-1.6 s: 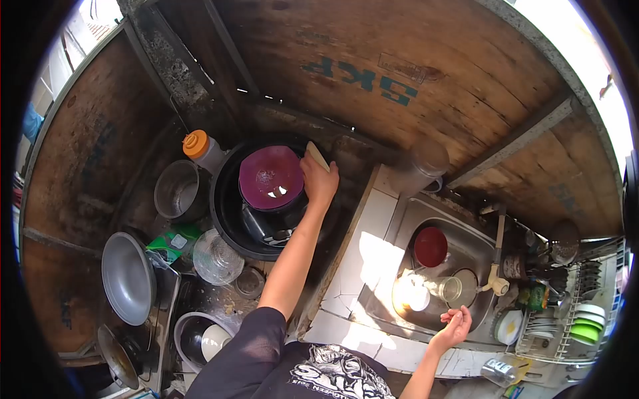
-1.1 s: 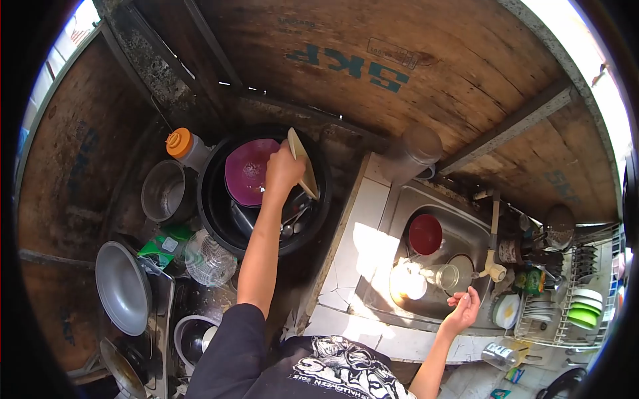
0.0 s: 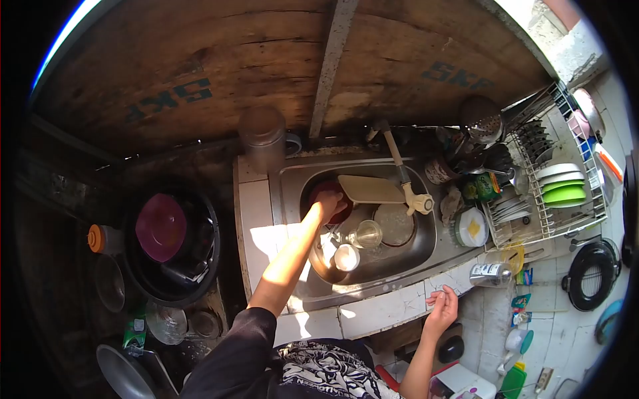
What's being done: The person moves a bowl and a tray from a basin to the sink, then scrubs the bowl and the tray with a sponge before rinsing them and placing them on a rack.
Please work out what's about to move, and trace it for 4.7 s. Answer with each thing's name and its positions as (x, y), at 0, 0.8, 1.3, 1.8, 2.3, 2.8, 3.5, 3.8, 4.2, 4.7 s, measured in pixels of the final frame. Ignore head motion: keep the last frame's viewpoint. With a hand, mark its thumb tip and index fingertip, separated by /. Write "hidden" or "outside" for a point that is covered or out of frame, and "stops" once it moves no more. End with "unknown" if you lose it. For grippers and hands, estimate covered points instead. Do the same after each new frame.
large magenta plastic bowl: (161, 227) (166, 227) (168, 225) (172, 220) (169, 218) (226, 206) (365, 184) (394, 206) (402, 220) (402, 220)
left hand: (340, 193)/(342, 191) (155, 256)/(153, 257) (149, 244)/(149, 249) (155, 241)/(154, 249) (147, 242)/(148, 241) (181, 217)/(182, 212) (339, 184)/(336, 170) (374, 194)/(374, 190) (347, 190)/(345, 186) (189, 240)/(189, 233)
right hand: (442, 294)/(444, 286) (389, 270)/(388, 260) (375, 269)/(377, 258) (370, 265)/(371, 255) (368, 265)/(369, 255) (403, 287)/(404, 277) (459, 315)/(461, 308) (466, 313)/(468, 307) (462, 310)/(464, 305) (439, 290)/(439, 282)

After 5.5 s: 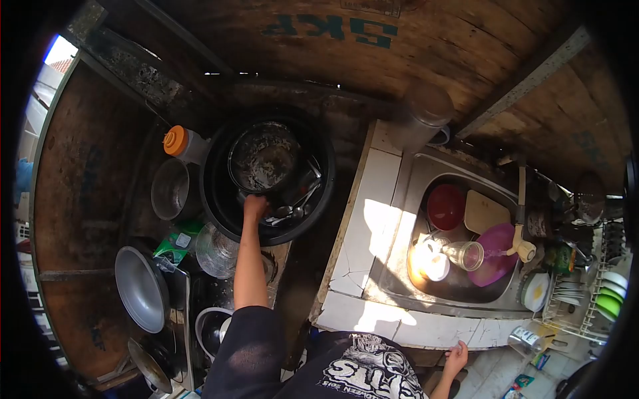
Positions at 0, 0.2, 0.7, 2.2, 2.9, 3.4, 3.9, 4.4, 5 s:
small clear plastic cup: (298, 190) (298, 190) (308, 182) (442, 210) stops
translucent blue-grey plastic cup: (252, 206) (252, 206) (252, 206) (252, 206) (242, 200) (244, 220) (415, 299) (461, 291) (459, 285)
bunch of metal cutlery: (294, 208) (294, 208) (294, 208) (294, 208) (294, 208) (294, 208) (294, 208) (294, 208) (308, 190)
left hand: (266, 197)/(266, 197) (281, 204)/(275, 198) (307, 204)/(301, 201) (368, 221)/(372, 216) (259, 211)/(260, 206) (225, 215)/(236, 201) (401, 299)/(420, 276) (313, 240)/(313, 230) (301, 194)/(300, 194)
right hand: (456, 348)/(459, 341) (453, 349)/(457, 342) (457, 342)/(462, 333) (475, 333)/(479, 326) (464, 336)/(469, 329) (477, 314)/(480, 306) (432, 322)/(451, 296) (463, 306)/(477, 283) (465, 311)/(478, 292)

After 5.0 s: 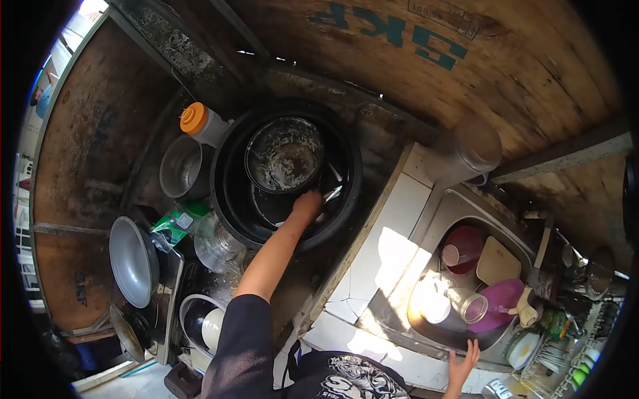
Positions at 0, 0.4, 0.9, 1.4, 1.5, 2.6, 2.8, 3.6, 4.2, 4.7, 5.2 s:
bunch of metal cutlery: (326, 199) (324, 201) (323, 206) (329, 202) (330, 200) (420, 261) (413, 310) (427, 291) stops
metal fork: (335, 174) (335, 174) (335, 174) (335, 174) (335, 174) hidden hidden hidden (332, 167) (353, 208) (387, 280)
left hand: (316, 202)/(316, 201) (323, 192)/(324, 194) (310, 214)/(307, 211) (319, 221)/(314, 219) (319, 221)/(314, 219) (401, 282)/(398, 287) (419, 303)/(415, 315) (395, 254)/(400, 256) (339, 173)/(334, 176) (340, 166)/(337, 168) (365, 297)/(360, 298)

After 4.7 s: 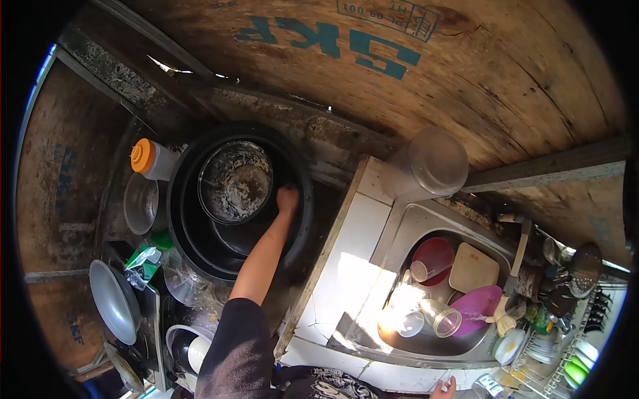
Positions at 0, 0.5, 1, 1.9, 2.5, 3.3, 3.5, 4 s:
large magenta plastic bowl: (474, 311) (474, 311) (474, 311) (468, 315) (486, 326) (461, 308) (459, 306) (467, 301)
metal fork: (308, 236) (345, 316) (383, 302) hidden hidden hidden hidden hidden
clear drinking glass: (441, 318) (441, 318) (441, 318) (441, 318) (441, 318) (413, 287) (407, 279) (421, 295)
left hand: (295, 185)/(293, 187) (326, 329)/(321, 329) (365, 336)/(367, 324) (358, 368)/(362, 360) (386, 369)/(391, 359) (429, 303)/(405, 280) (420, 292)/(398, 273) (433, 319)/(430, 305)
right hand: (439, 382)/(451, 377) (440, 372)/(452, 366) (453, 358)/(463, 351) (484, 328)/(484, 323) (500, 337)/(501, 332) (478, 322)/(476, 318) (476, 320)/(475, 316) (481, 318)/(481, 315)

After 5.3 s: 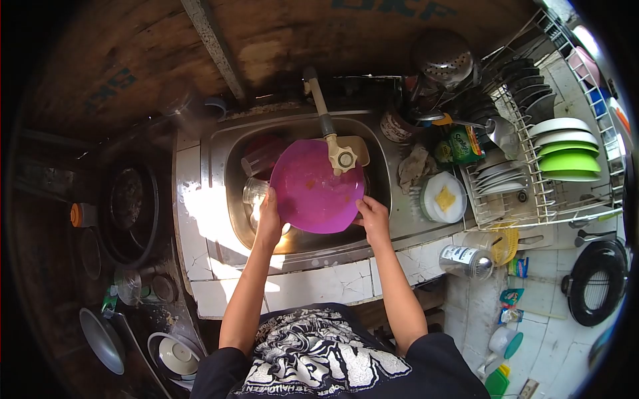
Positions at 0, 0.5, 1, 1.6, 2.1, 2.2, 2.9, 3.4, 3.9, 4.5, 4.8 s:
large magenta plastic bowl: (316, 187) (315, 190) (316, 195) (338, 206) (340, 195) (339, 194) (319, 191) (251, 197) (249, 198) (269, 219) (274, 221)
yellow sponge: (444, 199) (444, 199) (444, 199) (444, 199) (444, 199) (444, 199) (442, 195) (448, 192) (452, 188) (239, 197) (238, 213)
left hand: (270, 187)/(283, 182) (269, 197)/(279, 190) (270, 198)/(281, 194) (292, 197)/(306, 196) (311, 191)/(308, 176) (311, 191)/(307, 175) (299, 193)/(289, 170) (220, 212)/(208, 195) (204, 215)/(214, 205) (220, 230)/(232, 217) (220, 231)/(230, 223)
right hand: (359, 200)/(354, 197) (347, 194)/(353, 186) (364, 201)/(371, 187) (434, 206)/(437, 199) (448, 206)/(453, 200) (449, 204)/(454, 199) (435, 199)/(447, 186) (449, 189)/(453, 190) (454, 178)/(449, 182) (245, 216)/(232, 202) (251, 230)/(239, 214)

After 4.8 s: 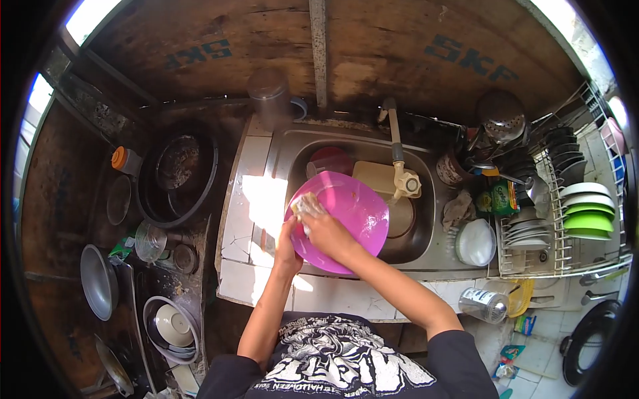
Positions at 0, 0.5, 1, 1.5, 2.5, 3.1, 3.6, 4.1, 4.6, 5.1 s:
large magenta plastic bowl: (337, 221) (347, 214) (340, 209) (343, 213) (348, 211) (342, 199) (328, 188) (314, 189) (338, 189) (347, 192)
yellow sponge: (305, 205) (335, 176) (321, 212) (305, 217) (305, 194) (300, 197) (298, 227) (324, 203) (293, 168) (307, 151)
left hand: (285, 216)/(294, 213) (299, 203)/(313, 199) (286, 201)/(302, 194) (288, 204)/(304, 193) (293, 198)/(310, 190) (285, 194)/(303, 193) (270, 192)/(289, 183) (256, 191)/(276, 181) (277, 184)/(298, 186) (281, 180)/(305, 174)
right hand: (311, 225)/(305, 207) (333, 186)/(334, 171) (326, 220)/(325, 215) (314, 226)/(307, 213) (317, 209)/(314, 191) (312, 212)/(308, 193) (315, 237)/(299, 210) (331, 212)/(328, 199) (305, 176)/(301, 157) (316, 153)/(316, 146)

